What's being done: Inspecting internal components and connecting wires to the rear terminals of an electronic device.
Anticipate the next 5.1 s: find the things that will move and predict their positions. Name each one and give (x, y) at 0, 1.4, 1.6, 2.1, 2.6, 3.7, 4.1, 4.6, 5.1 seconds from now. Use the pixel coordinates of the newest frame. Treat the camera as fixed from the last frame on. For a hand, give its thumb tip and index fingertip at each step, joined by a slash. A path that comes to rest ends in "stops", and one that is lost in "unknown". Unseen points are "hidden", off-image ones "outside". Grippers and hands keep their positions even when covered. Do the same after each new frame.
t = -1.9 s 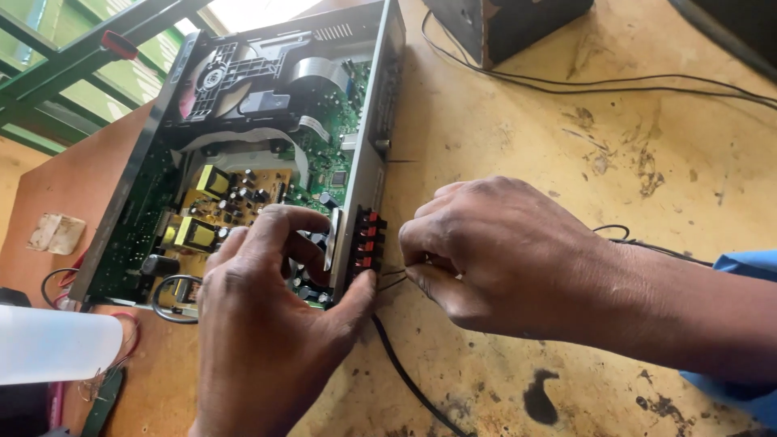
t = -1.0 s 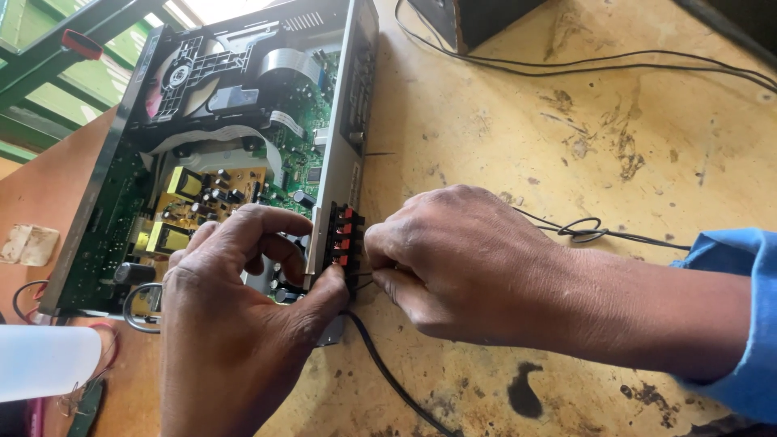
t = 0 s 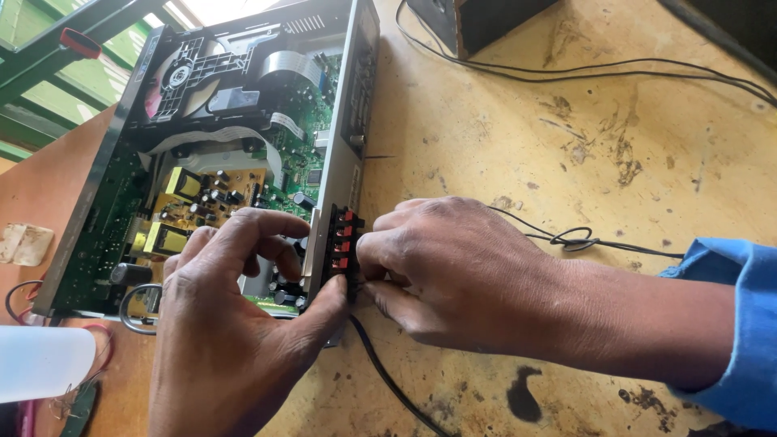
thin black speaker wire: (590, 240) (579, 237) (579, 237) (580, 237) (422, 250) (627, 231) (618, 237) (609, 236) (606, 239)
left hand: (341, 274)/(316, 244) (340, 285)/(284, 194) (341, 285)/(283, 194) (340, 285)/(274, 185) (344, 288)/(288, 193) (349, 262)/(321, 243) (344, 255)/(325, 233) (345, 253)/(326, 238) (359, 290)/(323, 251)
right hand: (376, 286)/(395, 292) (368, 286)/(354, 290) (370, 284)/(362, 289) (364, 280)/(370, 286) (383, 254)/(403, 272) (398, 254)/(424, 274) (395, 254)/(410, 274) (389, 258)/(405, 272) (393, 269)/(403, 280)

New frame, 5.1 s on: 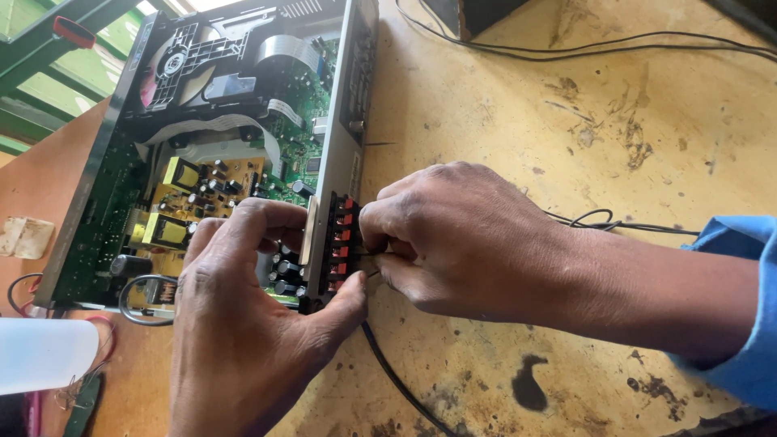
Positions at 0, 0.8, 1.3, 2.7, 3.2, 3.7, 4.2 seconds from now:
thin black speaker wire: (609, 223) (609, 224) (608, 216) (623, 214) (635, 211) (635, 216) (631, 221)
left hand: (357, 278)/(319, 239) (357, 270)/(323, 239) (347, 255)/(309, 227) (344, 253)/(314, 231) (353, 256)/(308, 227) (351, 233)/(326, 240) (346, 233)/(323, 243)
right hand: (391, 256)/(402, 268) (385, 258)/(389, 268) (371, 252)/(387, 264) (394, 240)/(410, 260) (406, 230)/(427, 247) (400, 229)/(419, 242) (395, 227)/(412, 241)

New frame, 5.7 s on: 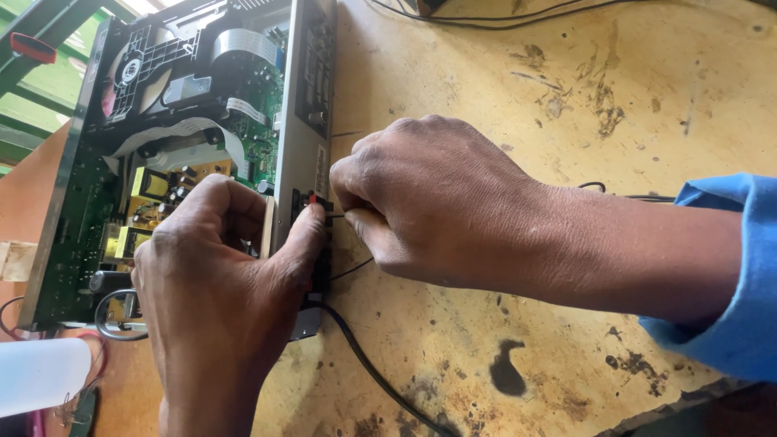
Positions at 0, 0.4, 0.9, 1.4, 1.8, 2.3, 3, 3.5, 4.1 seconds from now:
thin black speaker wire: (603, 191) (597, 193) (592, 194) (592, 193) (601, 191) (590, 194) (584, 189) (571, 188) (579, 184)
left hand: (315, 208)/(276, 243) (305, 211)/(280, 243) (303, 210)/(280, 239) (310, 209)/(278, 238) (312, 199)/(280, 237) (305, 198)/(273, 235) stops
right hand: (363, 208)/(387, 223) (353, 209)/(379, 220) (352, 214)/(371, 230) (356, 214)/(375, 225) (363, 196)/(389, 211) (358, 205)/(376, 222) (339, 203)/(342, 214) (330, 180)/(353, 204) (331, 191)/(356, 214)

